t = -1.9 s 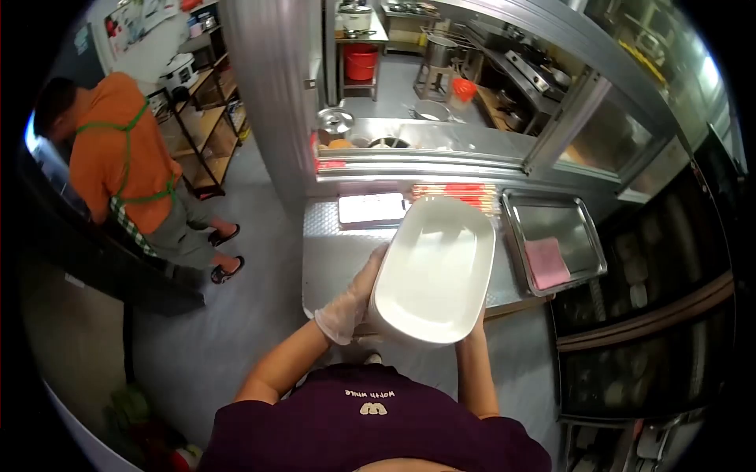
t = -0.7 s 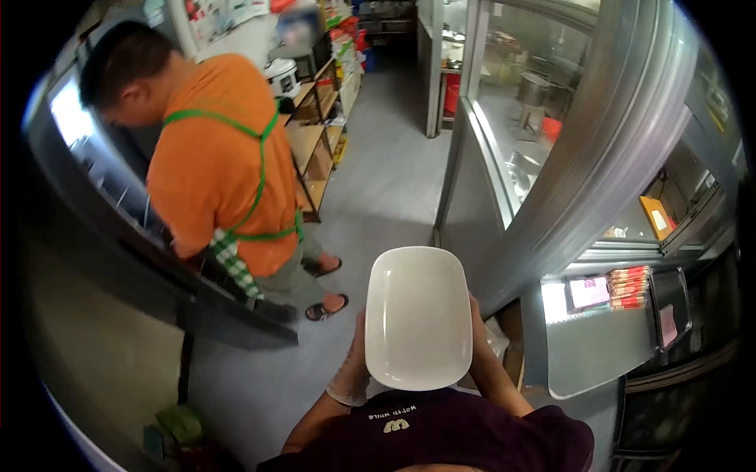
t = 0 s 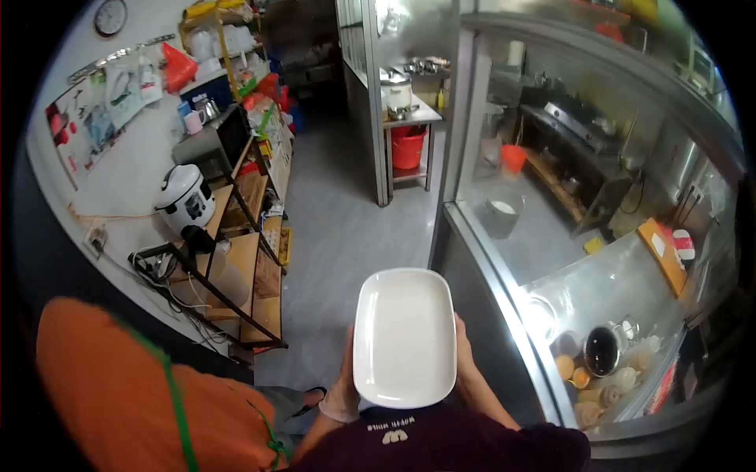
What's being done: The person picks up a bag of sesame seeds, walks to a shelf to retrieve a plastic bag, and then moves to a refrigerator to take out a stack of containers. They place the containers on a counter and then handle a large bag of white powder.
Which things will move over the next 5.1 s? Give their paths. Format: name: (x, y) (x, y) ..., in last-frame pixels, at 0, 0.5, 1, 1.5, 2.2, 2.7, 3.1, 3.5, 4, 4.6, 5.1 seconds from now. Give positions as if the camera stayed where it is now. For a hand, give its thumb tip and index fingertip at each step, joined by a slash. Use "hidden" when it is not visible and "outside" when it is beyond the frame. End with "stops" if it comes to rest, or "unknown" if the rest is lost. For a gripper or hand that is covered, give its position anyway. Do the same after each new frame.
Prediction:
stack of white rectangular plates: (405, 337) (369, 198) (391, 146) (437, 134) (552, 158) (610, 199) (633, 237) (645, 260) (667, 282) (673, 289) (673, 289)
left hand: (352, 328)/(375, 321) (330, 206)/(345, 211) (359, 144)/(369, 156) (418, 122)/(425, 134) (550, 141)/(555, 156) (617, 186)/(614, 199) (642, 228)/(638, 238) (658, 256)/(652, 264) (676, 264)/(669, 276) (679, 275)/(675, 286) (671, 227)/(669, 234)
right hand: (454, 313)/(435, 314) (406, 186)/(394, 187) (419, 138)/(413, 137) (460, 135)/(460, 136) (570, 162)/(567, 166) (616, 206)/(617, 206) (634, 245)/(635, 246) (642, 266)/(644, 270) (660, 278)/(657, 287) (662, 284)/(658, 294) (641, 265)/(640, 270)

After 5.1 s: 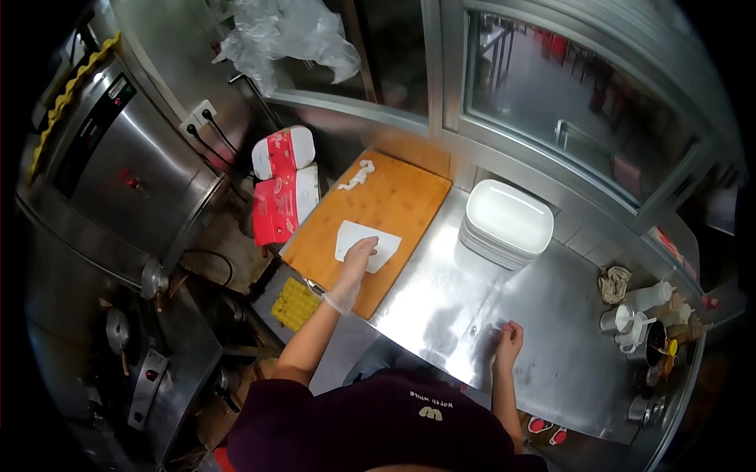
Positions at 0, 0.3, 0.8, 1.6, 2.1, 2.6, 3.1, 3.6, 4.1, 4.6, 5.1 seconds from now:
clear plastic bag of white powder: (398, 304) (398, 304) (398, 304) (398, 304) (398, 304) (398, 304) (405, 299) (402, 299) (391, 356) (413, 458) (465, 323)
left hand: (374, 239)/(379, 239) (366, 199)/(378, 200) (329, 220)/(334, 224) (395, 366)/(398, 369) (380, 407)/(377, 407) (387, 312)/(383, 310) (411, 290)/(408, 288) (409, 289)/(407, 289) (382, 348)/(379, 346) (411, 440)/(414, 435) (453, 328)/(457, 326)
right hand: (505, 326)/(507, 322) (477, 297)/(479, 292) (377, 273)/(380, 269) (442, 447)/(444, 441) (387, 456)/(389, 453) (360, 411)/(362, 409) (359, 408)/(361, 407) (357, 406)/(359, 405) (356, 414)/(359, 413) outside/(411, 469) (466, 376)/(469, 372)

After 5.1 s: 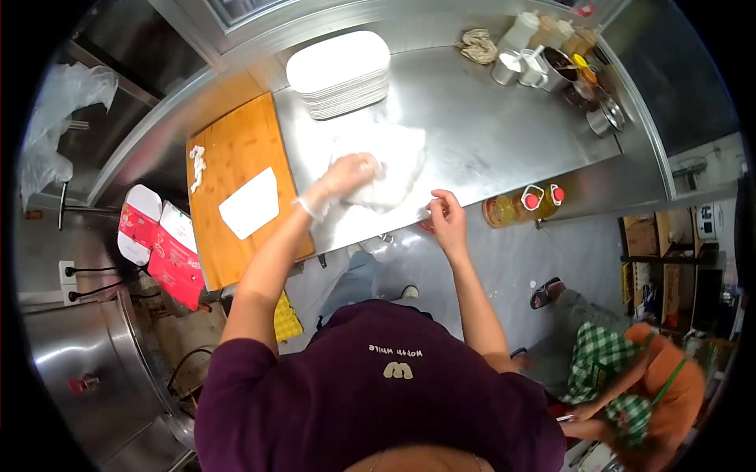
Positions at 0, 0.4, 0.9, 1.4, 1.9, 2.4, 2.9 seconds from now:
clear plastic bag of white powder: (382, 163) (373, 157) (375, 168) (347, 158) stops
left hand: (376, 176)/(378, 173) (366, 184)/(370, 172) (367, 186)/(366, 173) (378, 178)/(300, 85) (322, 162)/(257, 80) (191, 158)/(241, 71) (219, 120)/(270, 56)
right hand: (432, 201)/(430, 197) (395, 171)/(391, 180) (385, 183)/(384, 178) (358, 136)/(357, 148) (359, 130)/(362, 146) (346, 127)/(337, 125) (330, 152)/(323, 137)

